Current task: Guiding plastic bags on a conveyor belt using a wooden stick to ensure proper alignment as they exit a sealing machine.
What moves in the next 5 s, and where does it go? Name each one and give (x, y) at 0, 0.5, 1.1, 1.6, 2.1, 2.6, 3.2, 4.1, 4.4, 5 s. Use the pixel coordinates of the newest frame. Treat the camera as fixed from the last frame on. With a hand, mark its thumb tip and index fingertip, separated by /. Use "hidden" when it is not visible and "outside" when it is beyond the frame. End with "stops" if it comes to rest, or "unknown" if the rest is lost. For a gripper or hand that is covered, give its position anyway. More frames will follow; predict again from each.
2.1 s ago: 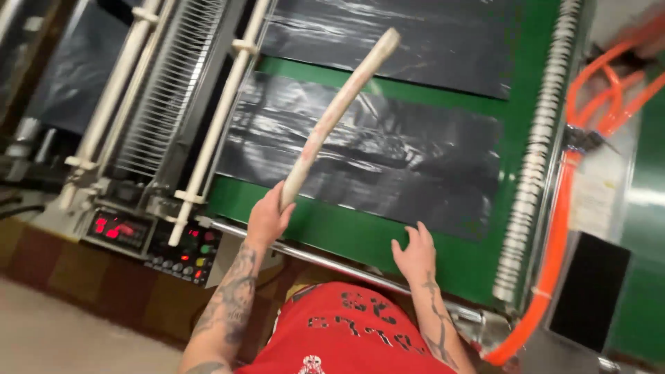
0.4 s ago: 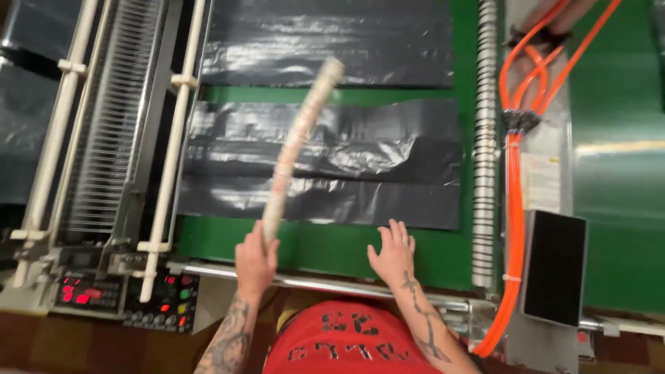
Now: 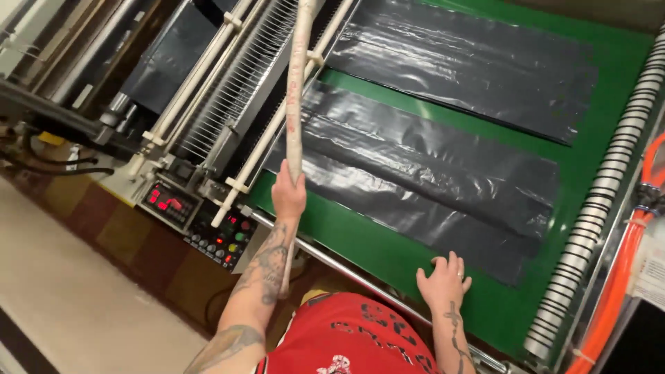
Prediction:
long pale wooden stick: (294, 130) (386, 115) (397, 173) (291, 168) (358, 131) (419, 165) (287, 150) (474, 186) (377, 154) (314, 156)
left hand: (302, 175)/(284, 160) (385, 164)/(372, 147) (376, 208)/(374, 181) (302, 196)/(280, 176) (366, 146)/(352, 131) (407, 194)/(406, 170) (298, 192)/(280, 175) (466, 195)/(465, 193) (378, 176)/(372, 161) (300, 202)/(287, 179)

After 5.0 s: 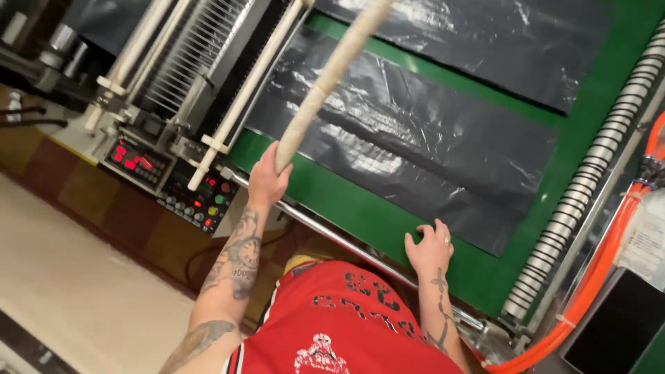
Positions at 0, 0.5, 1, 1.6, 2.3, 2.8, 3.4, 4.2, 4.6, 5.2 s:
long pale wooden stick: (306, 114) (365, 93) (438, 138) (283, 108) (433, 128) (404, 123) (250, 90) (468, 155) (363, 118) (266, 96)
left hand: (291, 165)/(276, 140) (362, 122)/(351, 103) (409, 168)/(411, 143) (283, 153)/(266, 132) (436, 143)/(426, 123) (372, 161)/(373, 133) (263, 135)/(241, 119) (463, 163)/(463, 142) (329, 159)/(330, 135) (275, 132)/(256, 112)
right hand: (408, 236)/(419, 231) (410, 237)/(421, 232) (419, 233)/(432, 223) (411, 237)/(427, 224) (415, 237)/(426, 231) (414, 236)/(425, 231) (406, 238)/(418, 232) stops

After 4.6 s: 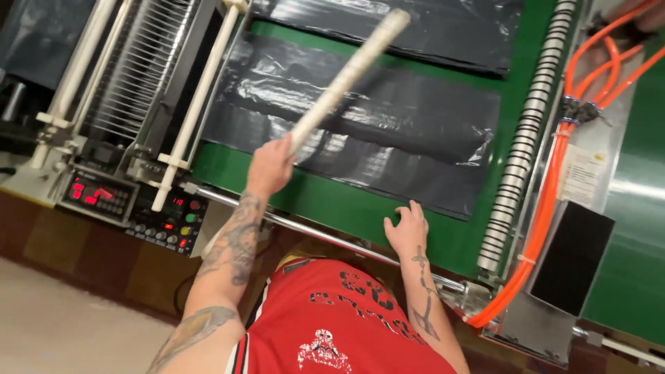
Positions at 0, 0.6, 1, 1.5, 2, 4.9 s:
long pale wooden stick: (320, 112) (221, 107) (327, 97) (404, 124) (297, 115) (270, 99)
left hand: (295, 158)/(291, 134) (237, 141)/(214, 125) (327, 119)/(316, 102) (402, 130)/(400, 119) (282, 120)/(270, 95) (279, 58)/(275, 56)
right hand: (387, 221)/(398, 213) (387, 222)/(397, 216) (394, 243)/(404, 237) (394, 255)/(398, 256) (309, 234)/(325, 226) (345, 237)/(377, 241)

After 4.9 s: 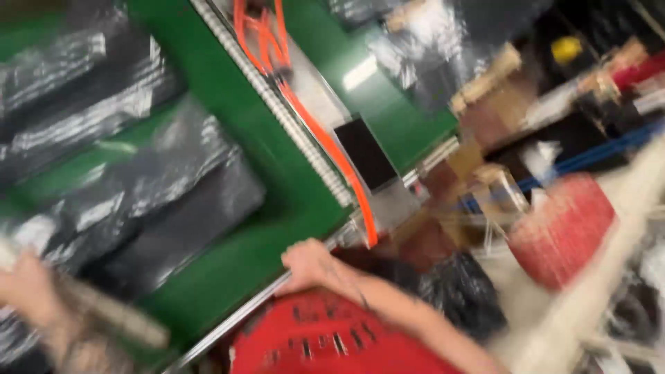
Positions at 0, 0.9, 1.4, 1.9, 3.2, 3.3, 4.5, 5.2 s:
long pale wooden stick: (68, 289) (128, 194) (62, 267) outside (60, 308) (39, 312) (121, 215) outside
left hand: (26, 250)/(19, 253) (136, 221)/(136, 220) unknown
right hand: (274, 296)/(295, 268) (276, 299)/(293, 272) (279, 308)/(302, 281) (278, 302)/(301, 282) (245, 260)/(248, 234) (242, 260)/(244, 232) (270, 271)/(277, 260) (262, 254)/(271, 235)

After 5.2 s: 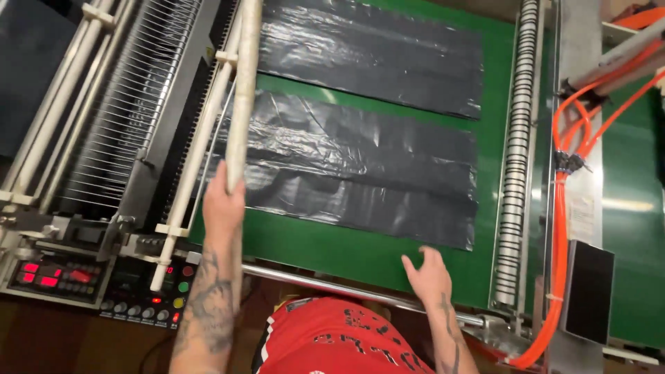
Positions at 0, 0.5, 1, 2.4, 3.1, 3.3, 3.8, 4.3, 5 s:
long pale wooden stick: (238, 145) (382, 120) (392, 170) (424, 171) (296, 163) (252, 161) (328, 131) (428, 167) (246, 166)
left hand: (245, 185)/(226, 163) (374, 136)/(372, 128) (397, 193)/(381, 173) outside/(222, 225) (316, 193)/(293, 172) (266, 184)/(243, 164) (336, 147)/(321, 135) (425, 182)/(412, 163) (257, 208)/(234, 187)
right hand: (404, 259)/(420, 251) (411, 275)/(419, 280) (423, 283)/(413, 266) (407, 235)/(417, 242) (373, 296)/(380, 271) (394, 293)/(407, 281) (396, 322)/(408, 300) outside (389, 309)/(407, 308)

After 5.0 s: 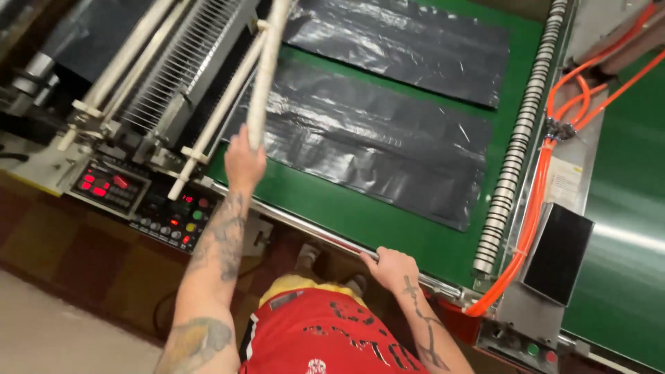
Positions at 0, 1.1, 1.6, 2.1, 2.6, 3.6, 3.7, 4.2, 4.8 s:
long pale wooden stick: (258, 109) (335, 129) (247, 113) (302, 93) (372, 122) (265, 96) (299, 103) (351, 128) (249, 133)
left hand: (262, 148)/(245, 125) (293, 182)/(294, 158) (256, 137)/(238, 120) (310, 110)/(294, 93) (351, 153)/(352, 129) (274, 120)/(257, 100) (305, 122)/(290, 104) (339, 152)/(336, 129) (259, 163)/(240, 147)
right hand: (362, 256)/(382, 264) (355, 250)/(379, 234) (374, 218)/(396, 203) (375, 216)/(390, 204) (379, 214)/(388, 208) (377, 219)/(391, 204) (378, 217)/(391, 204) (381, 208)/(389, 202) (376, 215)/(387, 201)

